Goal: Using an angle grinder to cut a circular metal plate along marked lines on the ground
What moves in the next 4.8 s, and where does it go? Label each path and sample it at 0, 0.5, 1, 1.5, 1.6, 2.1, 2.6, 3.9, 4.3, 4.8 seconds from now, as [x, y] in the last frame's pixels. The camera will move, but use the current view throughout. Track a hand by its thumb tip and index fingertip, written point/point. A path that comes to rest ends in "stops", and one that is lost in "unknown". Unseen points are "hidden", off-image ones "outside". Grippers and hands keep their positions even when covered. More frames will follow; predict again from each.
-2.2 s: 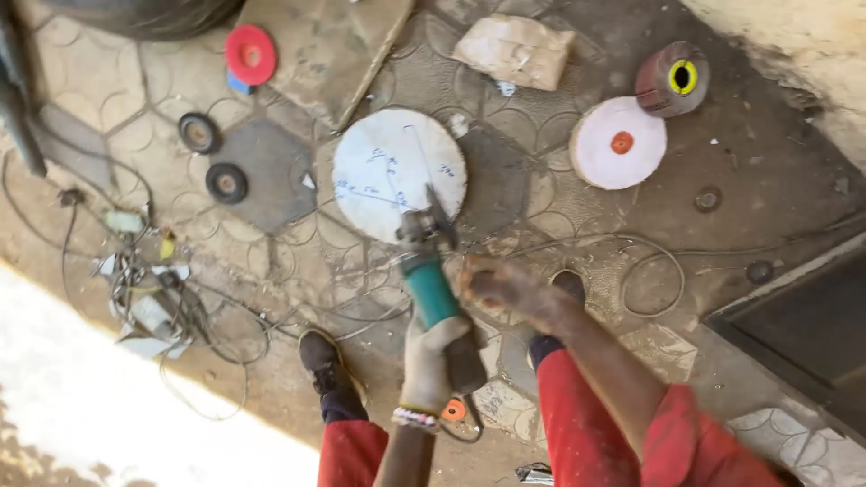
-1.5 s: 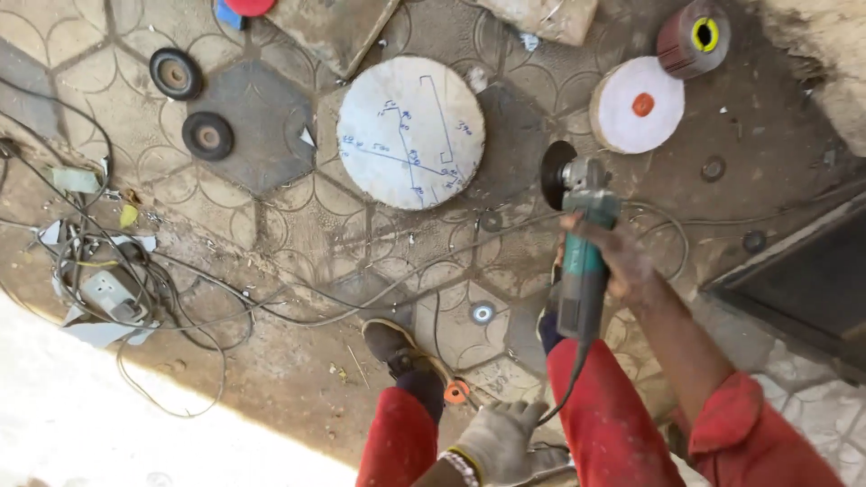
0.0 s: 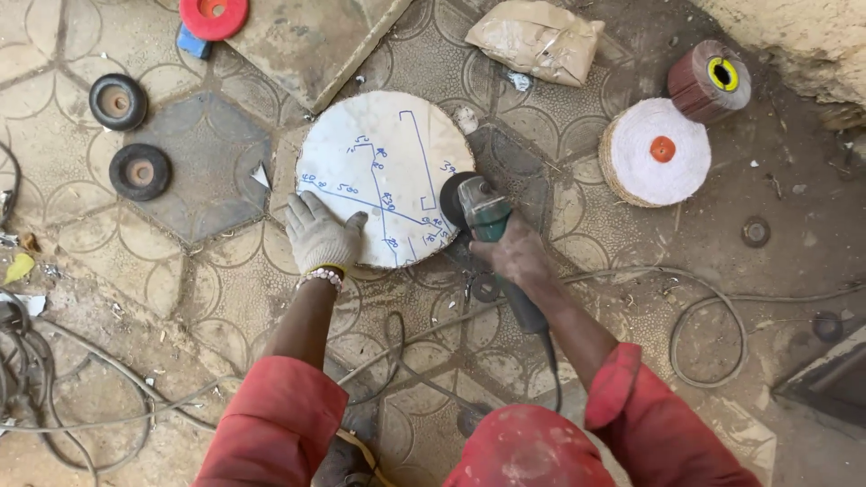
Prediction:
teal angle grinder: [495, 237] [500, 244] [500, 222] [509, 213] [502, 203] [495, 203] [501, 235] [498, 212] [499, 219] [502, 223]
left hand: [363, 215]/[306, 197] [360, 211]/[332, 197] [359, 215]/[336, 199] [465, 349]/[460, 348] [478, 354]/[474, 352] [484, 364]/[487, 359] [387, 227]/[359, 183] [391, 237]/[360, 190] stops
right hand: [454, 243]/[487, 227] [458, 260]/[489, 242] [470, 245]/[498, 229] [495, 225]/[520, 206] [482, 220]/[502, 201] [481, 215]/[491, 196] [464, 261]/[491, 230] [479, 218]/[510, 197] [476, 219]/[508, 198] [482, 216]/[516, 199]

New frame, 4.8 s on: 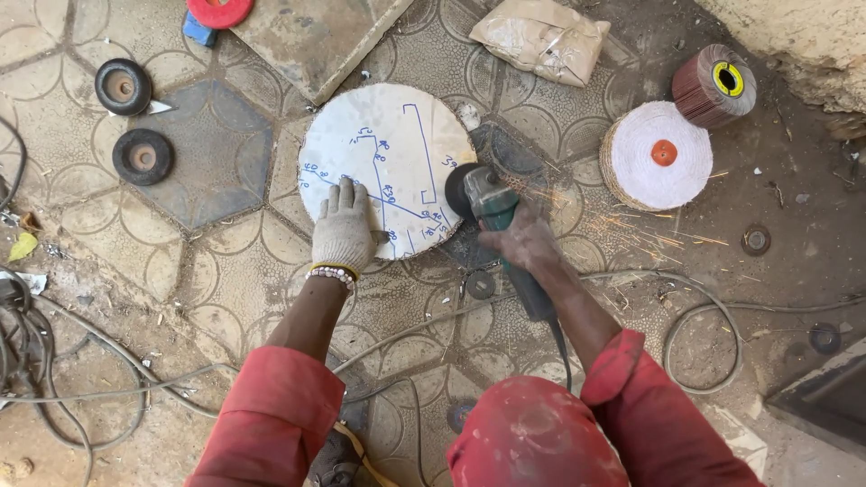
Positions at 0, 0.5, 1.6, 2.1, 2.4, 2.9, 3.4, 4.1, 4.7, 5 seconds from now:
teal angle grinder: [501, 223] [499, 207] [697, 234] [592, 209] [538, 192] [508, 181] [501, 197] [497, 204] [492, 213] [488, 216]
left hand: [389, 235]/[360, 186] [388, 234]/[359, 185] [516, 405]/[499, 414] [549, 401]/[546, 406] [433, 250]/[421, 226] [389, 235]/[354, 183] stops
right hand: [481, 215]/[516, 200] [478, 198]/[514, 186] [651, 248]/[685, 218] [547, 231]/[579, 193] [509, 219]/[532, 182] [487, 218]/[513, 184] [495, 230]/[510, 201] [490, 239]/[510, 204] [482, 234]/[502, 208] [471, 234]/[494, 204]

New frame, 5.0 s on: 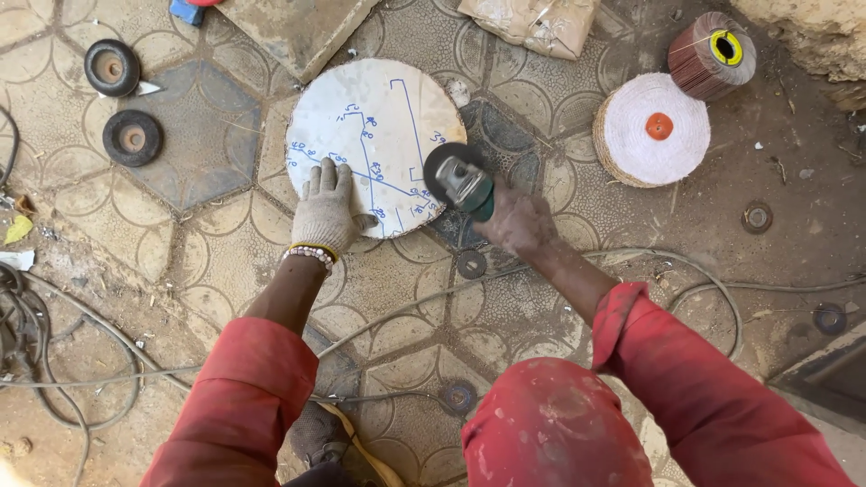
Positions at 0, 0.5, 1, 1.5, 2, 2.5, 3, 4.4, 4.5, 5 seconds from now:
teal angle grinder: [476, 193] [483, 184] [484, 182] [476, 201] [481, 187] [485, 177] [496, 164] [479, 183] [471, 195] [480, 176]
right hand: [459, 211]/[483, 181] [461, 226]/[483, 196] [463, 208]/[491, 181] [464, 219]/[485, 190] [476, 216]/[498, 183] [465, 206]/[494, 176] [475, 199]/[507, 169] [467, 214]/[496, 179] [460, 221]/[487, 187] [462, 222]/[486, 190]

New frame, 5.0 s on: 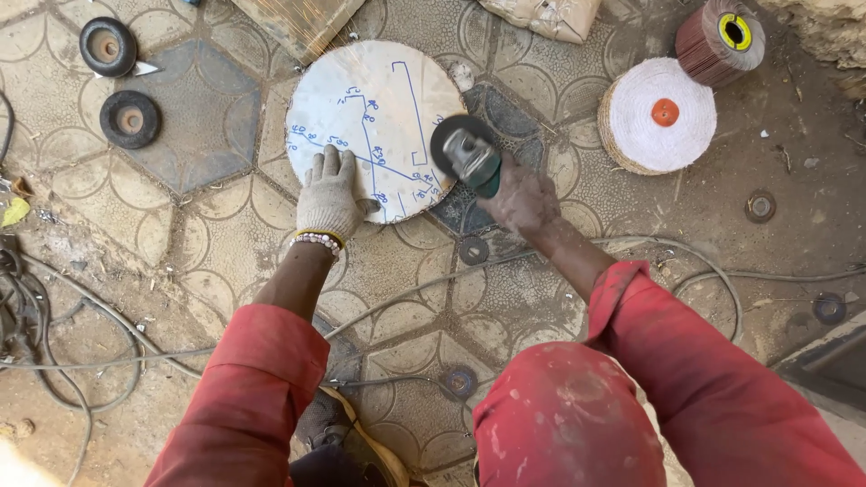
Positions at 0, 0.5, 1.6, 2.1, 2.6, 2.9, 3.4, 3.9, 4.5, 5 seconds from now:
teal angle grinder: [482, 166] [512, 141] [496, 180] [487, 200] [493, 165] [493, 132] [498, 148] stops
right hand: [463, 212]/[487, 181] [488, 180]/[521, 151] [463, 203]/[495, 178] [464, 227]/[474, 194] [460, 187]/[479, 163] [460, 152]/[482, 134] [459, 164]/[482, 142] [466, 162]/[489, 140] [467, 167]/[490, 144] [464, 151]/[474, 125]

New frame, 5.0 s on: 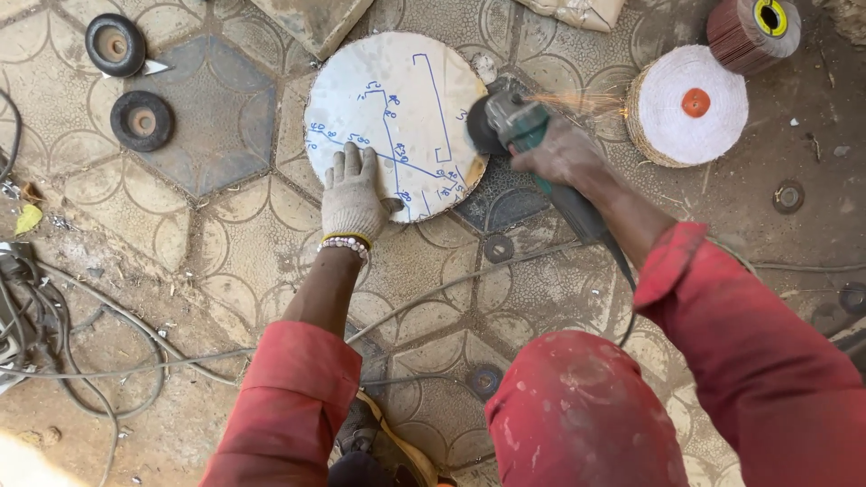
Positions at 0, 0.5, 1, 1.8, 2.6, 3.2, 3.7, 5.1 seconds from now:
teal angle grinder: [529, 139] [518, 138] [523, 137] [510, 112] [512, 97] [531, 128] [541, 146] [565, 218]
left hand: [401, 202]/[368, 150] [400, 202]/[367, 149] [397, 202]/[368, 145] [400, 203]/[369, 146] [400, 203]/[369, 145] [398, 201]/[368, 144] [401, 201]/[370, 146] [345, 156]/[306, 143]
right hand: [490, 145]/[499, 118] [481, 162]/[507, 130] [499, 161]/[501, 115] [490, 140]/[495, 107] [497, 129]/[503, 112] [506, 154]/[508, 108] [519, 163]/[521, 100] [512, 224]/[543, 199]

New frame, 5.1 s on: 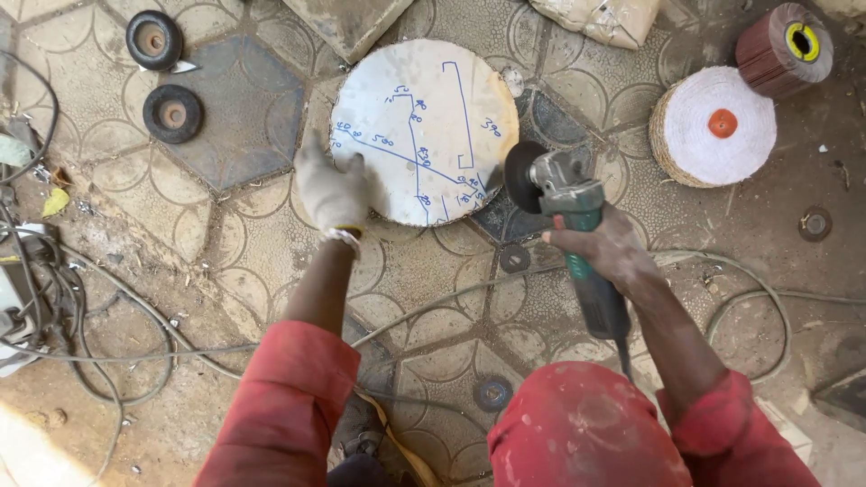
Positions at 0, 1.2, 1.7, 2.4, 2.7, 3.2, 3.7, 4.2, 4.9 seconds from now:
teal angle grinder: [583, 233] [620, 290] [635, 315] [700, 249] [652, 235] [570, 133] [565, 174] [557, 148] [553, 150]
round white metal plate with blue markings: [425, 133] [498, 136] [504, 137] [550, 195] [549, 196] [446, 177] stops
left hand: [366, 161]/[329, 146] [382, 107]/[391, 150] [455, 89]/[422, 56] [517, 134]/[490, 111] [515, 134]/[485, 120] [411, 161]/[362, 139] [461, 243]/[440, 171] [451, 231]/[437, 166] [448, 229]/[428, 165]
right hand: [530, 235]/[561, 213] [576, 278]/[596, 264] [600, 311]/[607, 297] [655, 247]/[680, 244] [617, 233]/[643, 221] [530, 155]/[561, 124] [525, 200]/[567, 171] [526, 183]/[558, 151] [526, 177]/[553, 143]

